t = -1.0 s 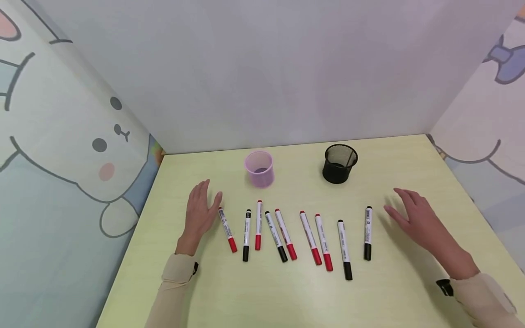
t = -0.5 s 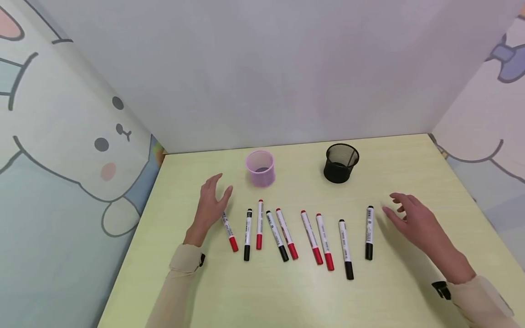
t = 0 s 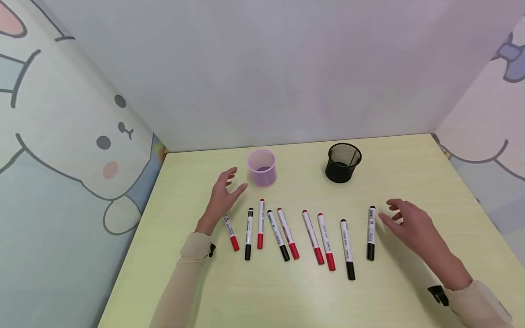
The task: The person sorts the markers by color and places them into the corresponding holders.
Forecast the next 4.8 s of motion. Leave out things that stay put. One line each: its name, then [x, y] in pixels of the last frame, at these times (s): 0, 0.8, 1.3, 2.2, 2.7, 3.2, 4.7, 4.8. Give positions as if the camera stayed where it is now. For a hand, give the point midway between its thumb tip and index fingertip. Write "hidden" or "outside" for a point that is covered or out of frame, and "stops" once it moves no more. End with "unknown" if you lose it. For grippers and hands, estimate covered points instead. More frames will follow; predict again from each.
white marker with black cap: [372, 232] [372, 232] [372, 232] [371, 232] [371, 233] [372, 227] [345, 187] [344, 185]
left hand: [241, 177] [253, 172] [256, 169] [259, 166] stops
right hand: [389, 213] [380, 222] [377, 224] [376, 226] [375, 226] [375, 220] [351, 180] [349, 179]

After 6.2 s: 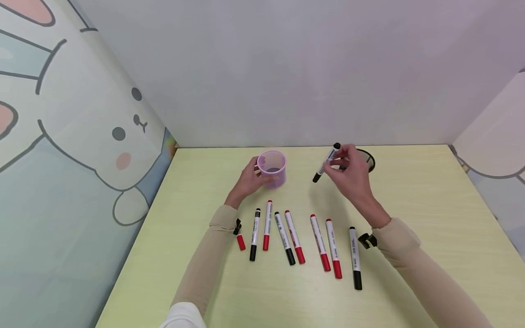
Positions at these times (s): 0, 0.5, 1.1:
white marker with black cap: [326, 162] [317, 154] [303, 146]
right hand: [334, 160] [324, 152] [309, 143]

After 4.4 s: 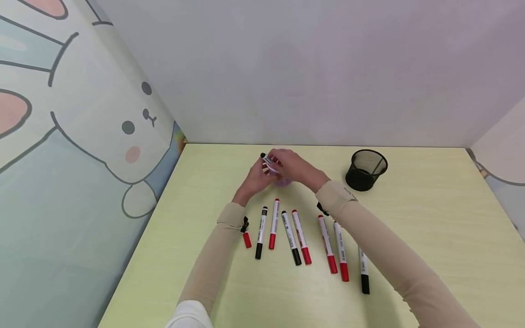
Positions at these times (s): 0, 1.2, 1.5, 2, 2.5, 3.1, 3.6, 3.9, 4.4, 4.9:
right hand: [269, 163] [287, 162] [294, 165] [309, 171] [323, 179] [340, 193] [348, 207] [350, 215] [355, 231] [362, 242]

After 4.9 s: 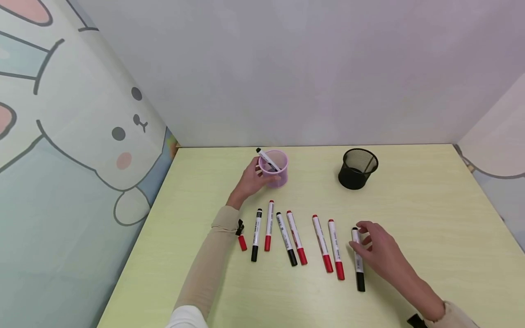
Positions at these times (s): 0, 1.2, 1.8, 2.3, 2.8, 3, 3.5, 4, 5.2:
white marker with black cap: [358, 259] [358, 259] [357, 252] [355, 240] [350, 227] [349, 220] [344, 200] [338, 185] [317, 161]
right hand: [356, 240] [359, 247] [358, 240] [357, 227] [355, 215] [353, 208] [349, 191] [344, 177] [323, 154]

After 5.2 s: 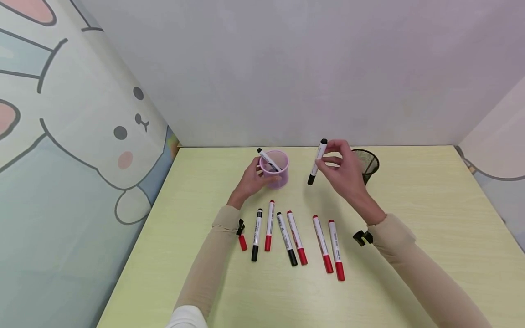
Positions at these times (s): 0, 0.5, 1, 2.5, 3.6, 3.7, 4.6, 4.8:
white marker with black cap: [317, 161] [307, 155] [295, 148] [271, 160] [268, 166] stops
right hand: [324, 154] [311, 148] [300, 142] [267, 155] [262, 163] [262, 163] [271, 163] [273, 165]

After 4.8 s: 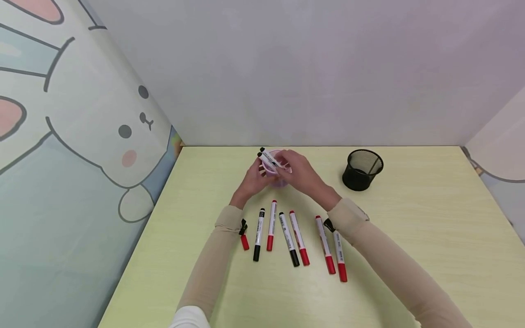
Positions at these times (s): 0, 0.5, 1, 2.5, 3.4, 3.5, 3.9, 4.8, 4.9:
white marker with black cap: [289, 240] [289, 240] [289, 240] [289, 240] [286, 238] [286, 238] [286, 238] [288, 231] [288, 229]
right hand: [276, 164] [279, 174] [282, 185] [286, 227] [282, 235] [283, 236] [284, 239] [285, 227] [285, 225]

